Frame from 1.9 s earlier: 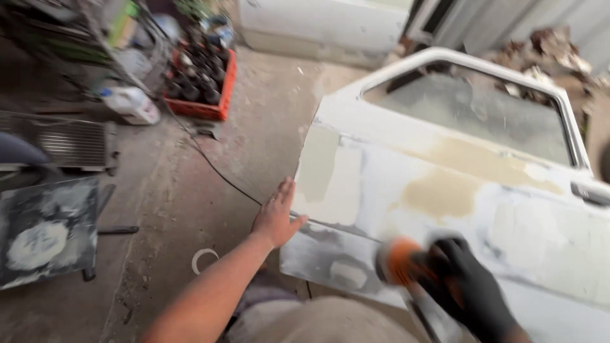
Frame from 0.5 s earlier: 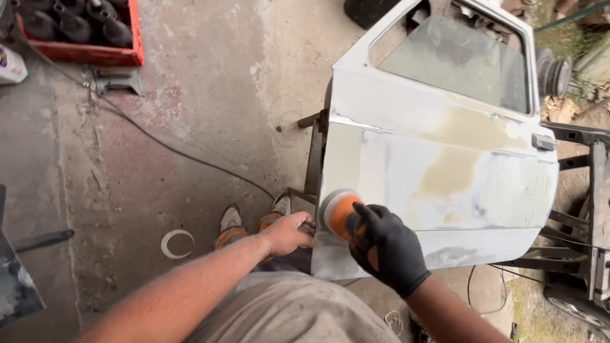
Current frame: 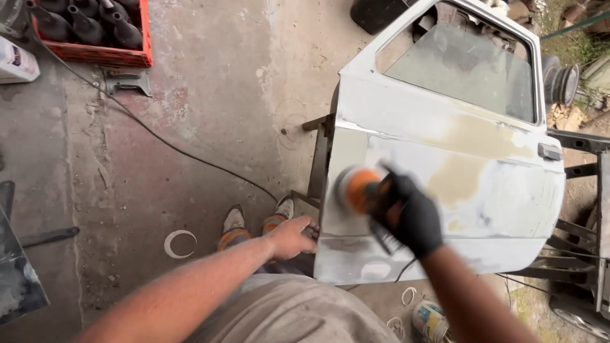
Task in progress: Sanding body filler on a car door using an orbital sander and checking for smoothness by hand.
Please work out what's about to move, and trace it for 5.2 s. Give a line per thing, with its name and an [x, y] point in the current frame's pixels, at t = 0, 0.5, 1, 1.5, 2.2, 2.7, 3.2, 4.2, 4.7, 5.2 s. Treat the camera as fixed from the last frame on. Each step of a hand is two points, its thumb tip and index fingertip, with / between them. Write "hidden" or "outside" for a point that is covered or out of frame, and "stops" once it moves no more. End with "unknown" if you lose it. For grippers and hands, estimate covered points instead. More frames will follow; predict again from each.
orange and black orbital sander: [368, 193] [351, 176] [356, 194] [365, 201] [366, 196] [372, 183] [396, 150] [402, 144] [382, 140] [379, 140]
left hand: [320, 248]/[318, 230] [325, 244]/[318, 225] [321, 237]/[318, 221] [308, 240]/[316, 231] [308, 199]/[319, 228] [324, 233]/[317, 226] [326, 237]/[316, 213] stops
right hand: [367, 213]/[375, 181] [357, 176]/[362, 156] [361, 205]/[370, 170] [365, 217]/[377, 188] [370, 211]/[382, 174] [376, 186]/[381, 161] [395, 148]/[406, 116] [398, 135]/[404, 101] [393, 124]/[393, 104] [393, 123]/[403, 110]

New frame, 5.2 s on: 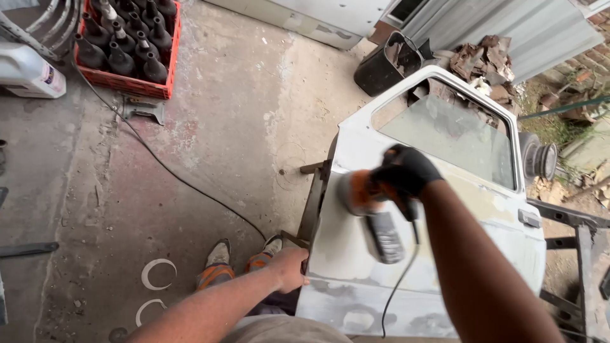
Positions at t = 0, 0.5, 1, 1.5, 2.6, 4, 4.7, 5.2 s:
orange and black orbital sander: [370, 190] [366, 185] [377, 182] [380, 187] [365, 201] [383, 154] [372, 154] [361, 149]
left hand: [311, 282]/[307, 257] [312, 284]/[305, 263] [313, 284]/[303, 267] [313, 282]/[303, 272] [310, 260]/[299, 236] [311, 221]/[331, 217] [311, 216]/[331, 213] [309, 213]/[332, 212]
right hand: [383, 175]/[392, 165] [379, 188]/[380, 175] [375, 171]/[382, 163] [381, 181]/[387, 166] [367, 214]/[386, 177] [383, 148]/[384, 138] [376, 145]/[376, 132] [364, 140]/[366, 128]

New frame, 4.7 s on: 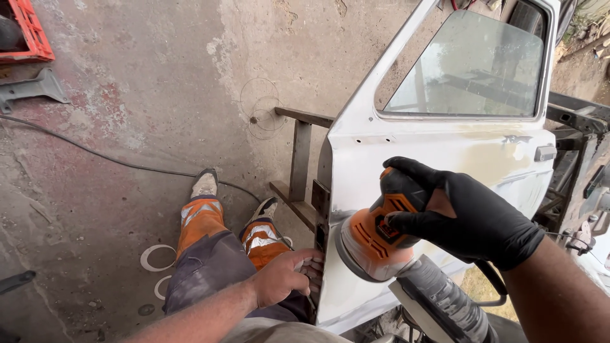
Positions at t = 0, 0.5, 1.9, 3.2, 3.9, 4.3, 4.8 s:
orange and black orbital sander: [386, 229] [371, 236] [384, 223] [376, 232] [361, 249] [351, 258] [370, 238]
right hand: [392, 224]/[387, 171] [376, 231]/[373, 176] [394, 201]/[380, 166] [385, 223]/[369, 172] [369, 260]/[362, 192] [367, 270]/[359, 198] [383, 225]/[366, 172]

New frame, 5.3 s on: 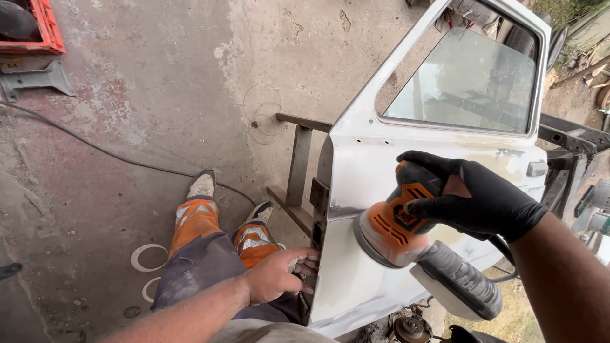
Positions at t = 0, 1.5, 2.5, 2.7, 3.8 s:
orange and black orbital sander: [401, 219] [391, 212] [378, 257] [376, 253] [385, 272]
left hand: [297, 288]/[327, 264] [302, 286]/[326, 264] [306, 244]/[307, 223] [306, 253]/[310, 243] [316, 301]/[312, 278]
right hand: [406, 212]/[400, 161] [400, 196]/[384, 155] [385, 288]/[414, 241] [383, 286]/[411, 241] [385, 280]/[404, 230]

